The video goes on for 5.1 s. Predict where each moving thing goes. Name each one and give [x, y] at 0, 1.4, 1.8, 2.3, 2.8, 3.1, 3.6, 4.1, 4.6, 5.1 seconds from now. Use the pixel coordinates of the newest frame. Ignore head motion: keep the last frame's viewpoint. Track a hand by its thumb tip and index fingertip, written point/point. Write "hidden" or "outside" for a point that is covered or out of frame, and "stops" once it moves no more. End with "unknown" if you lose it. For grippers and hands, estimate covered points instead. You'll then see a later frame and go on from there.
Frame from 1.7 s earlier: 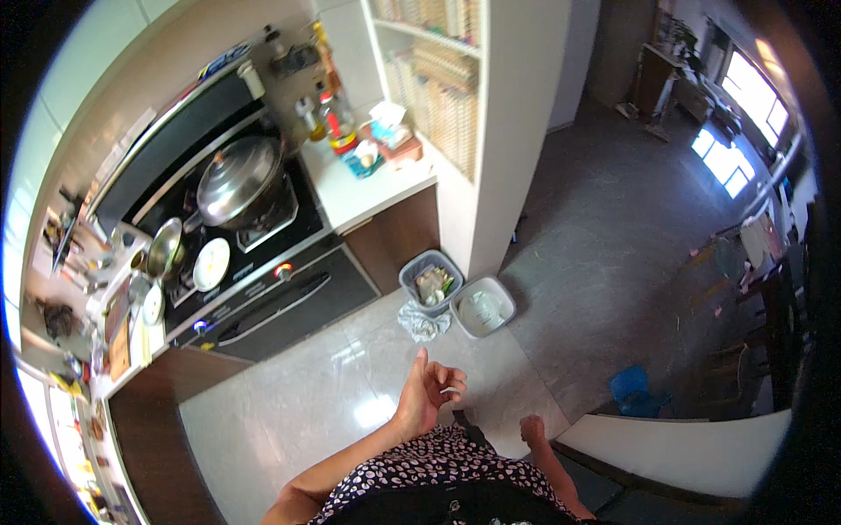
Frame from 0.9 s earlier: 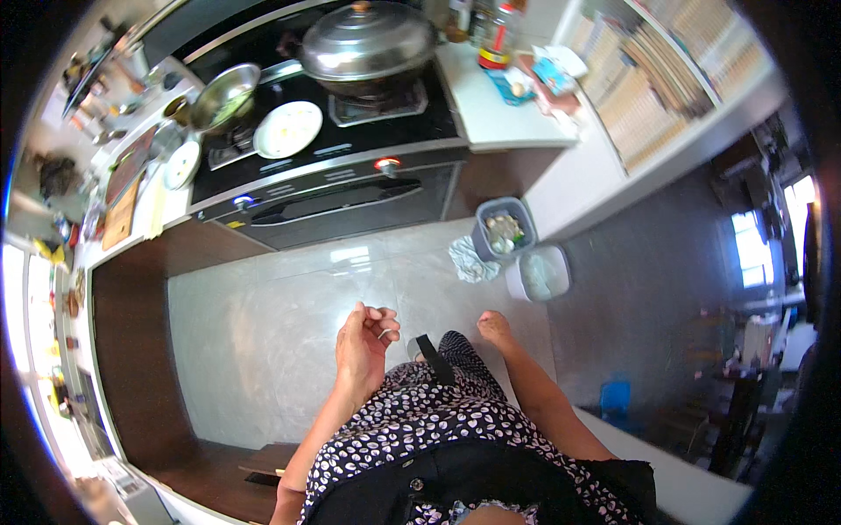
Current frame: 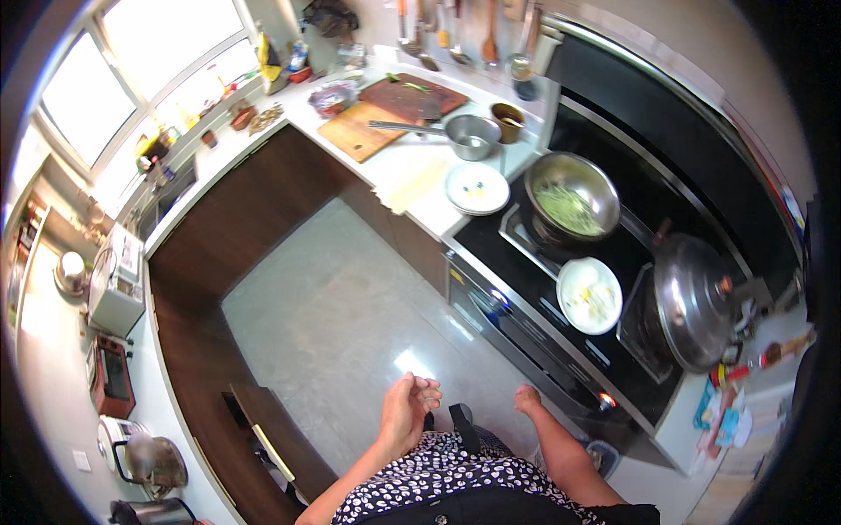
large bunch of peanut shells: [265, 119] [265, 119] [265, 119] [265, 119] [266, 119] [267, 120] [266, 119] [265, 118] [262, 106] [266, 99]
left hand: [409, 375]/[424, 384] [245, 179]/[241, 182] [246, 163]/[232, 146] [260, 146]/[250, 127] [266, 126]/[259, 118] [267, 122]/[264, 118] [267, 118]/[266, 117] [266, 115]/[267, 116] [263, 102]/[265, 103] [269, 93]/[273, 93]
right hand: [513, 398]/[516, 396] [333, 209]/[335, 213] [286, 131]/[290, 134] [273, 122]/[287, 112] [268, 119]/[278, 110] [268, 120]/[276, 114] [271, 116]/[276, 114] [270, 110]/[273, 110] [267, 99]/[269, 97] [272, 92]/[276, 90]

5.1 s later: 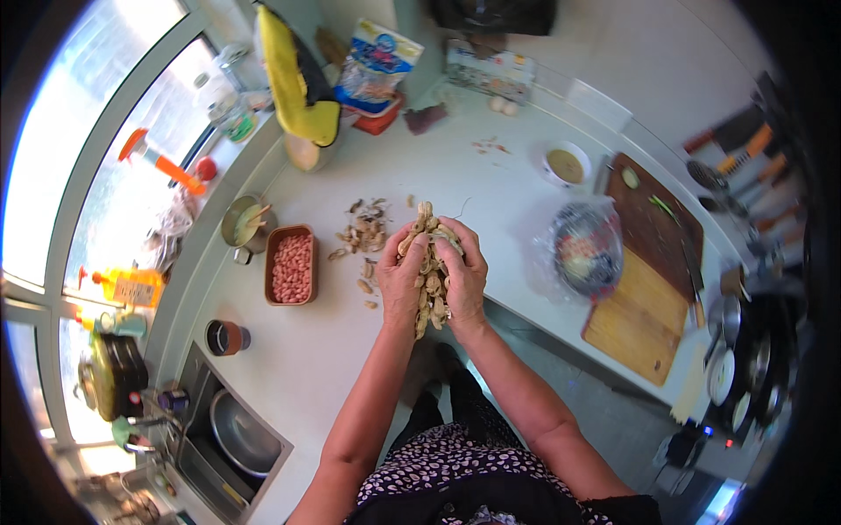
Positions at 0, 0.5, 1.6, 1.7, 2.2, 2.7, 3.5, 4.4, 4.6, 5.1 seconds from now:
large bunch of peanut shells: [431, 268] [568, 348] [681, 514] [686, 513] [706, 504] [717, 481] [700, 459] [698, 451] stops
left hand: [420, 237]/[417, 224] [582, 325]/[587, 310] [693, 510]/[694, 506] [698, 509]/[698, 506] [716, 501]/[716, 499] [727, 477]/[726, 475] [710, 450]/[704, 453] [705, 460]/[704, 461] [729, 471]/[722, 477] [707, 467]/[694, 467]
right hand: [443, 242]/[442, 224] [602, 349]/[610, 331] [689, 520]/[691, 516] [694, 518]/[695, 514] [712, 508]/[713, 506] [723, 483]/[723, 481] [709, 462]/[708, 459] [712, 470]/[712, 468] [720, 474]/[717, 470] unknown

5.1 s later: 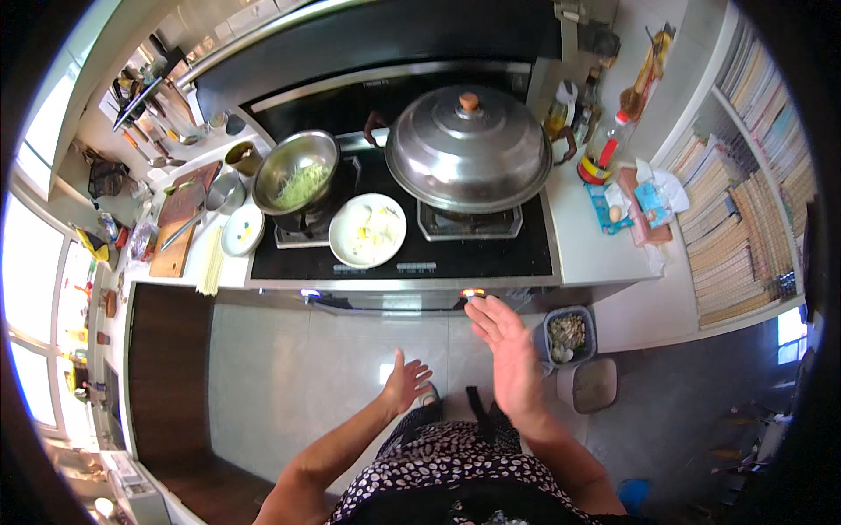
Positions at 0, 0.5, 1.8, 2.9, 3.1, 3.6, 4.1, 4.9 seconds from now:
left hand: [406, 349]/[426, 359] [349, 369]/[351, 381] [384, 382]/[384, 379] [394, 377]/[392, 376] [392, 375]/[390, 375] [372, 367]/[369, 367] [363, 367]/[359, 367] [355, 381]/[352, 375]
right hand: [517, 337]/[479, 309] [453, 252]/[455, 249] [439, 257]/[431, 242] [452, 283]/[442, 268] [453, 284]/[442, 269] [454, 284]/[443, 268] [444, 284]/[435, 267] [480, 134]/[484, 120]

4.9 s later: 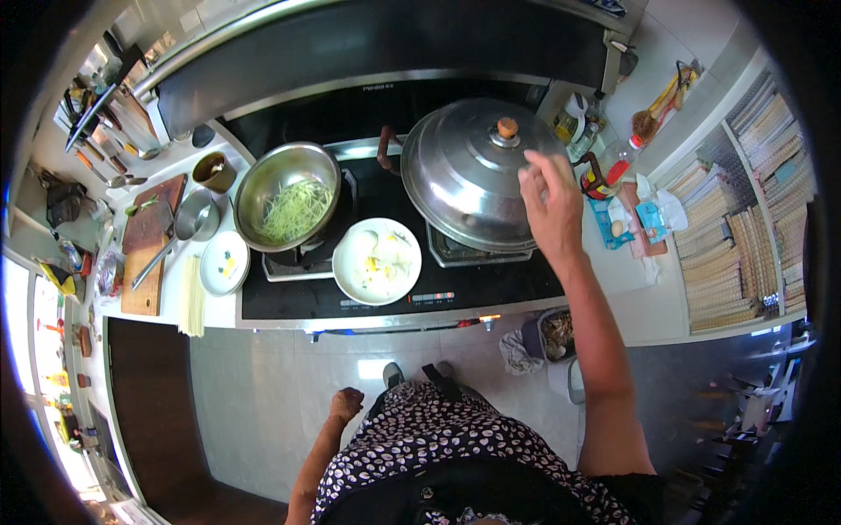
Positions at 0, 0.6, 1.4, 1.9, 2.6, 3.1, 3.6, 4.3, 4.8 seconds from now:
left hand: [360, 406]/[357, 402] [361, 420]/[356, 415] [367, 407]/[361, 406] [375, 414]/[370, 411] [376, 420]/[372, 415] [360, 415]/[357, 414] [336, 418]/[331, 413] [320, 400]/[314, 396] [324, 399]/[317, 396]
right hand: [524, 177]/[527, 160] [506, 130]/[510, 126] [507, 132]/[514, 125] [512, 128]/[517, 124] [513, 124]/[516, 120] [515, 125]/[520, 120] [525, 125]/[524, 119] [511, 133]/[515, 122] [507, 131]/[512, 120]

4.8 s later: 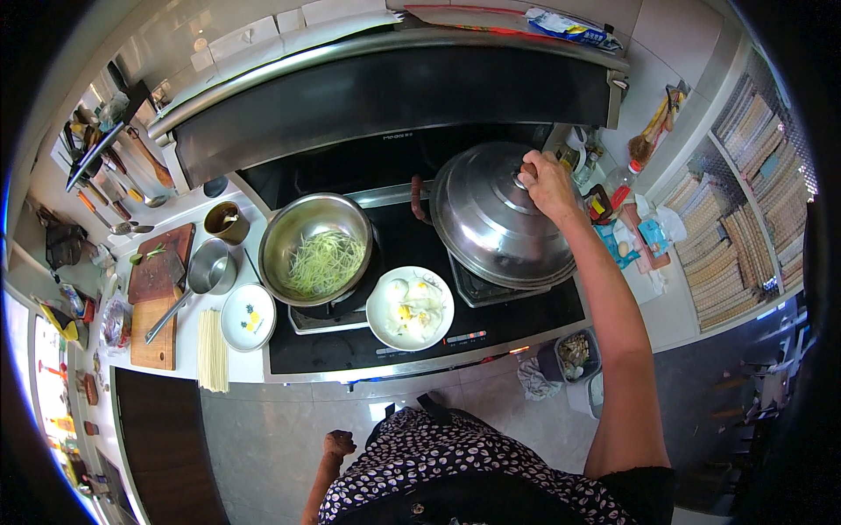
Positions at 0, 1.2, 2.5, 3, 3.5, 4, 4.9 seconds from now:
domed steel wok lid: [505, 213] [511, 209] [510, 199] [513, 198] [546, 203] [587, 206] [506, 212]
left hand: [354, 445]/[347, 442] [343, 440]/[336, 435] [342, 437]/[336, 433] [342, 437]/[335, 433] [340, 433]/[333, 429] [335, 429]/[330, 422] [336, 441]/[332, 435]
right hand: [525, 174]/[529, 163] [539, 175]/[545, 164] [541, 166]/[547, 155] [542, 163]/[549, 152] [577, 160]/[584, 150] [622, 159]/[626, 153] [535, 174]/[541, 163]

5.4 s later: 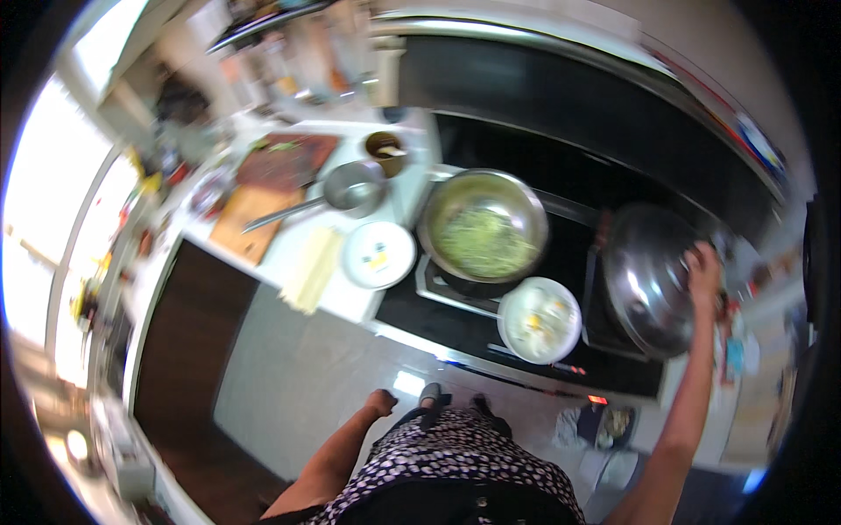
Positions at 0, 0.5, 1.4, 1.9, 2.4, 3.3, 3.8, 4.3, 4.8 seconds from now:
left hand: [390, 410]/[393, 403] [381, 425]/[381, 421] [292, 418]/[297, 423] [222, 353]/[216, 353] [177, 273]/[163, 261] [168, 232]/[163, 229] [166, 243]/[163, 239] [162, 237]/[167, 234] [161, 240]/[167, 232]
right hand: [693, 256]/[700, 245] [561, 263]/[565, 253] [263, 339]/[268, 341] [212, 295]/[215, 299] [192, 240]/[195, 244] [172, 213]/[174, 211] [169, 226]/[171, 223] stops

